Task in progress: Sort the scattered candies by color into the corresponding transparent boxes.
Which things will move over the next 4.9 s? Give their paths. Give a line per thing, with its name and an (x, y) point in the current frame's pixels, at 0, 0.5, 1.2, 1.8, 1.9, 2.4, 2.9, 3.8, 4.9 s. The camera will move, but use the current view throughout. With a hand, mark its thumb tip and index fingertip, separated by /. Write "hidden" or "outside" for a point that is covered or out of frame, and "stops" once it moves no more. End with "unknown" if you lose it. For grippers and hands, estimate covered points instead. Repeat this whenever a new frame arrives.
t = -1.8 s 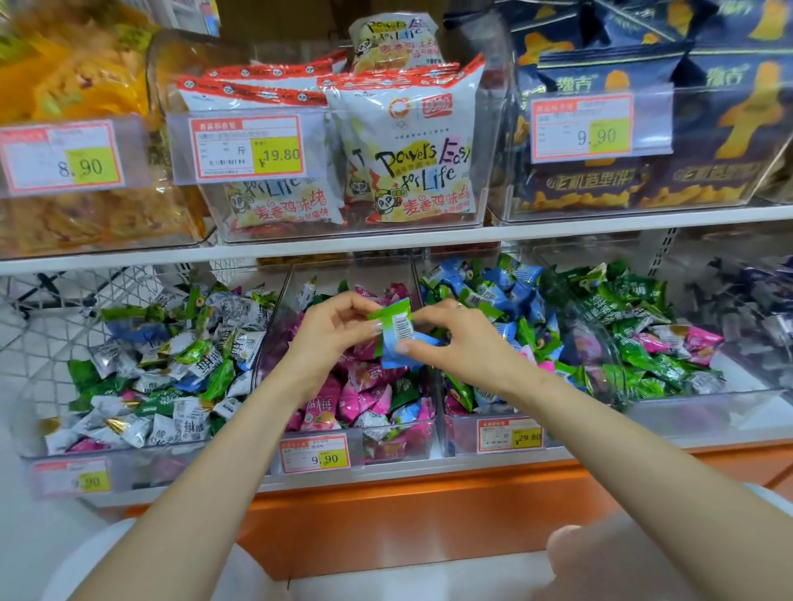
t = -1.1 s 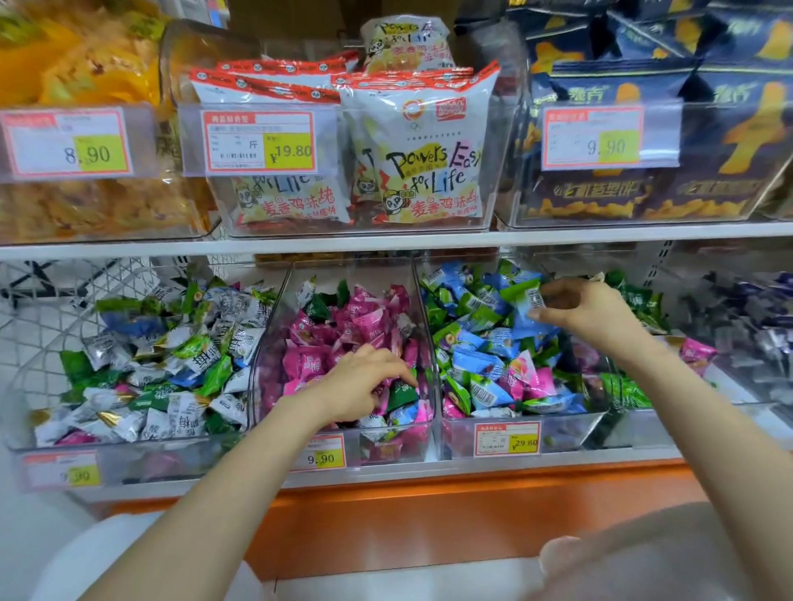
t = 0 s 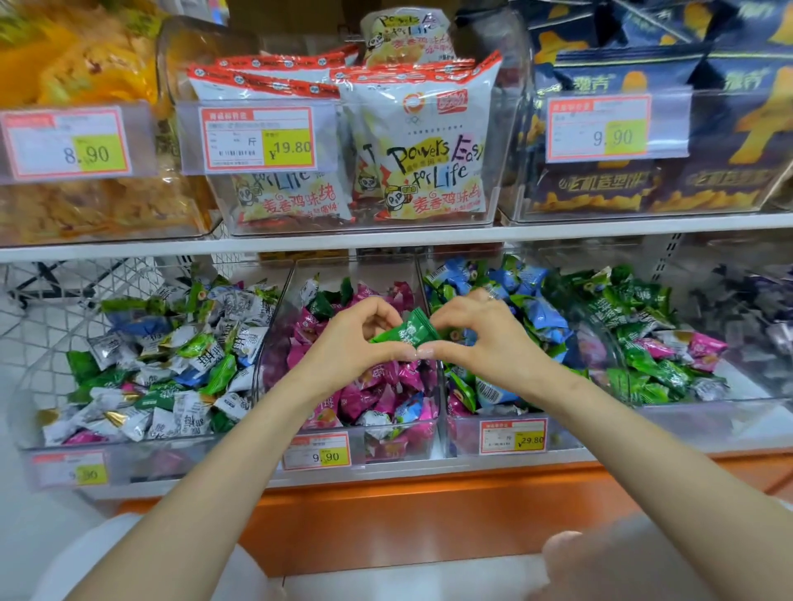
green candy: (409, 331) (463, 305) (460, 313) (418, 370) (420, 369) (495, 328) (526, 324) (626, 301) hidden
white candy: (374, 424) (377, 422) (386, 378) (411, 338) (415, 337) (494, 301) (527, 298) (622, 271) hidden
blue and green candy: (409, 413) (409, 413) (409, 413) (409, 413) (409, 413) (405, 402) (419, 291) hidden hidden
left hand: (423, 352)/(400, 327) (390, 416)/(392, 397) (384, 376)/(384, 369) (405, 337)/(402, 329) (406, 329)/(403, 324) (404, 407)/(413, 381) (414, 294)/(399, 283) (425, 317)/(427, 318) (331, 378)/(338, 372)
right hand: (412, 349)/(417, 332) (462, 305)/(496, 322) (455, 316)/(486, 314) (420, 374)/(414, 354) (424, 373)/(418, 353) (497, 336)/(506, 330) (530, 331)/(539, 322) (599, 302)/(609, 284) (377, 321)/(366, 311)

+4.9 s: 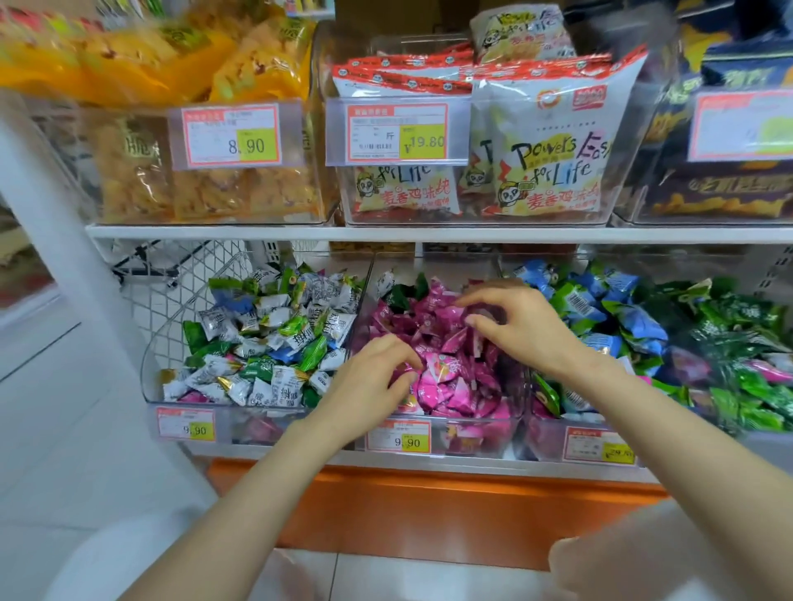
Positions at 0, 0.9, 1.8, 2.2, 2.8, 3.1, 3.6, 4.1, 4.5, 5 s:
green candy: (420, 288) (421, 294) (350, 292) (361, 297) (400, 330) (435, 333) (534, 299) (695, 311) hidden hidden
dark green candy: (399, 297) hidden (395, 295) (395, 296) (405, 301) (445, 313) (548, 283) (712, 295) hidden hidden
left hand: (416, 367)/(422, 362) (404, 301)/(430, 279) (358, 299)/(345, 284) (365, 300)/(354, 280) (401, 335)/(396, 319) (435, 340)/(430, 322) (455, 314)/(455, 308) (426, 322)/(433, 319) (401, 320)/(408, 317) (476, 322)/(473, 303)
right hand: (464, 316)/(453, 305) (512, 320)/(500, 315) (391, 302)/(412, 304) (403, 291)/(415, 299) (421, 312)/(430, 311) (450, 335)/(446, 304) (520, 308)/(534, 266) (693, 321)/(690, 296) (626, 287)/(611, 270) (563, 299)/(544, 290)

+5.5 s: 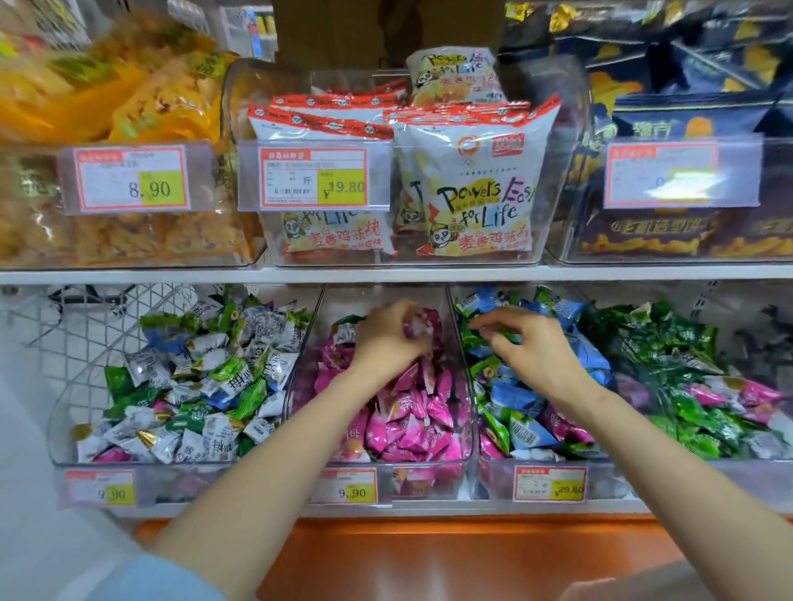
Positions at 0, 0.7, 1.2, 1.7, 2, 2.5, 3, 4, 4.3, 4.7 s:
white and gold candy: (419, 326) (302, 349) (312, 358) (335, 356) (381, 365) (406, 376) (410, 392) (390, 391) (341, 356) (265, 320)
white and gold candy: (346, 332) (346, 332) (347, 330) (360, 327) (374, 336) (399, 353) (428, 372) (407, 367) (355, 334) (276, 312)
dark green candy: (348, 321) (348, 321) (342, 323) (346, 311) (372, 330) (384, 332) (402, 342) (414, 331) (433, 337) (478, 335)
left hand: (427, 333)/(422, 305) (302, 350)/(293, 341) (311, 362)/(312, 347) (334, 356)/(334, 338) (374, 363)/(379, 354) (397, 373)/(402, 366) (403, 387)/(407, 379) (383, 382)/(389, 369) (342, 351)/(343, 341) (267, 317)/(265, 312)
right hand: (485, 330)/(466, 324) (353, 331)/(350, 310) (348, 336)/(340, 322) (364, 339)/(347, 310) (381, 374)/(371, 341) (392, 385)/(388, 331) (403, 390)/(398, 331) (412, 387)/(407, 316) (434, 348)/(430, 326) (472, 344)/(470, 315)

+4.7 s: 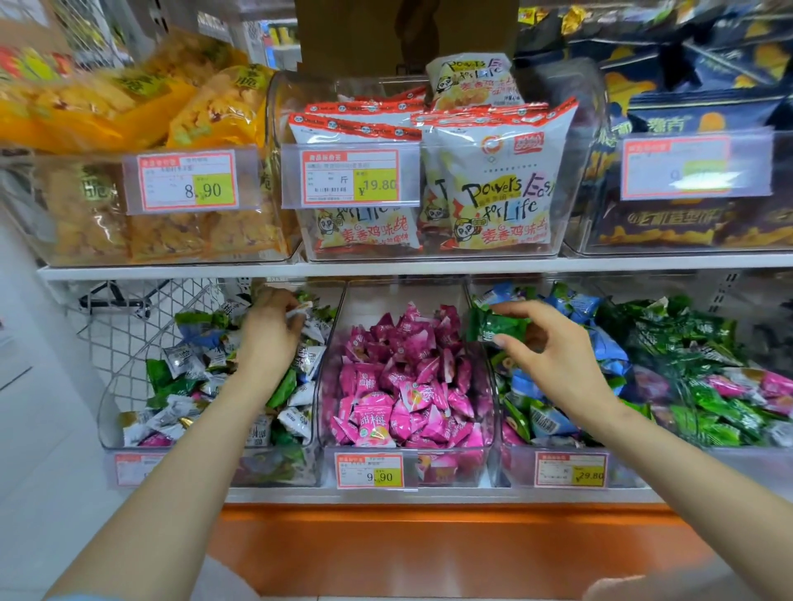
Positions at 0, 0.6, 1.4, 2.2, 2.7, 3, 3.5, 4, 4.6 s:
dark green candy: (498, 326) (681, 316) hidden hidden hidden hidden hidden hidden hidden
left hand: (296, 313)/(293, 308) (360, 320)/(352, 312) (378, 364)/(380, 344) (389, 394)/(395, 387) (365, 349)/(363, 326) (346, 358)/(342, 344) (343, 373)/(346, 356) (340, 352)/(343, 345) (367, 364)/(371, 351)
right hand: (493, 334)/(491, 307) (681, 330)/(685, 311) (522, 338)/(512, 326) (442, 370)/(430, 366) (402, 429)/(366, 399) (405, 434)/(356, 402) (401, 377)/(376, 346) (344, 411)/(358, 391) (423, 332)/(422, 305)

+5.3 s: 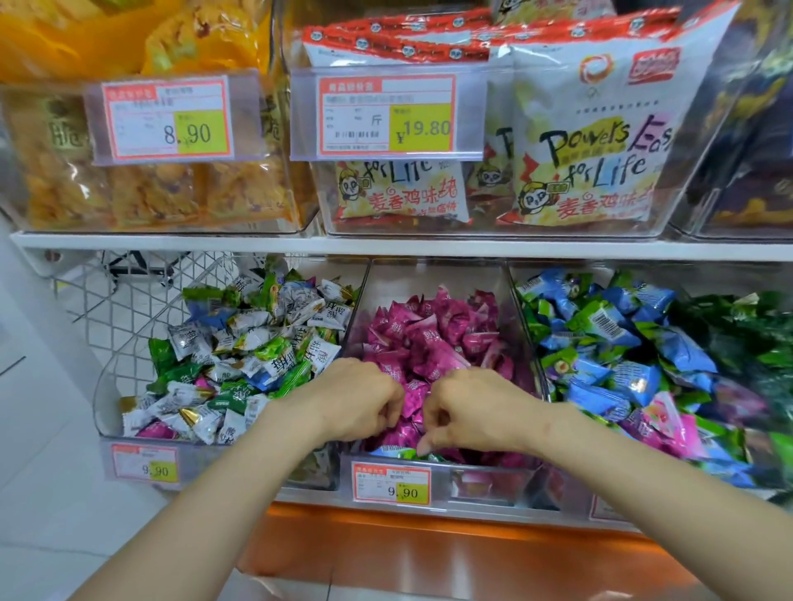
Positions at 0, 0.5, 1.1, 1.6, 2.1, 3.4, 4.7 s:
green candy: hidden (403, 354) (390, 325) (403, 313) (385, 302) (438, 297) (487, 319)
blue and green candy: (394, 452) (394, 452) (390, 395) (407, 335) (392, 327) (431, 316) (487, 353)
white and green candy: hidden hidden hidden hidden hidden (451, 345) (472, 376)
left hand: (392, 408)/(402, 411) (409, 370)/(404, 346) (386, 332)/(393, 326) (407, 343)/(397, 332) (389, 332)/(383, 313) (461, 350)/(446, 323) (471, 385)/(491, 334)
right hand: (408, 445)/(427, 429) (411, 363)/(416, 346) (414, 400)/(425, 402) (427, 369)/(437, 366) (373, 436)/(368, 426) (467, 331)/(475, 335) (491, 361)/(501, 353)

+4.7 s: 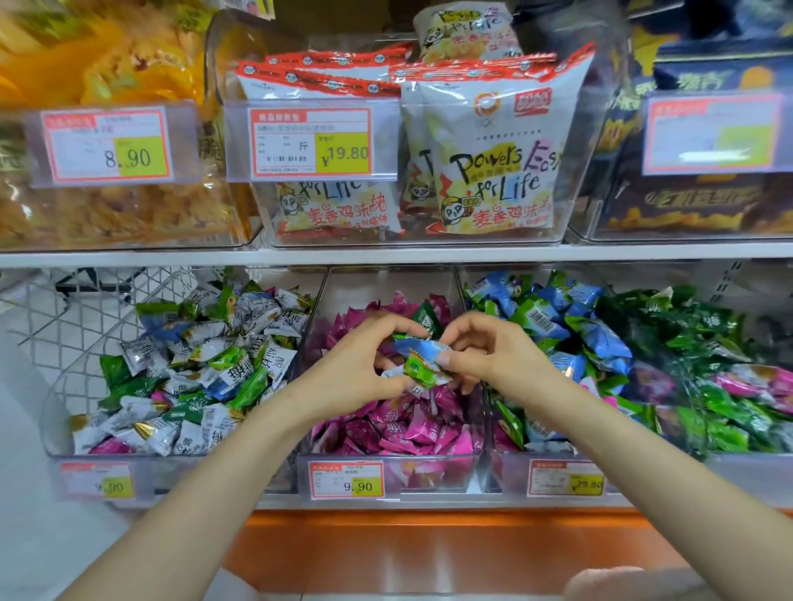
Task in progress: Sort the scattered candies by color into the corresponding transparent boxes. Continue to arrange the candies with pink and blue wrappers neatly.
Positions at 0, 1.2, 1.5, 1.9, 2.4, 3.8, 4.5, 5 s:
green candy: (428, 318) (538, 292) (651, 302) (679, 318) hidden hidden hidden hidden
white and green candy: (416, 372) (338, 299) (281, 313) hidden hidden hidden hidden hidden
left hand: (417, 381)/(431, 333) (340, 310)/(324, 285) (271, 320)/(278, 311) (313, 327)/(302, 335) (368, 342)/(367, 324) (406, 380)/(414, 326) (417, 414)/(444, 377) (390, 351)/(393, 316)
right hand: (433, 357)/(441, 349) (529, 304)/(537, 280) (663, 307)/(660, 285) (666, 336)/(683, 378) (585, 312)/(580, 314) (486, 338)/(476, 339) (472, 360)/(453, 358) (471, 362)/(457, 359)

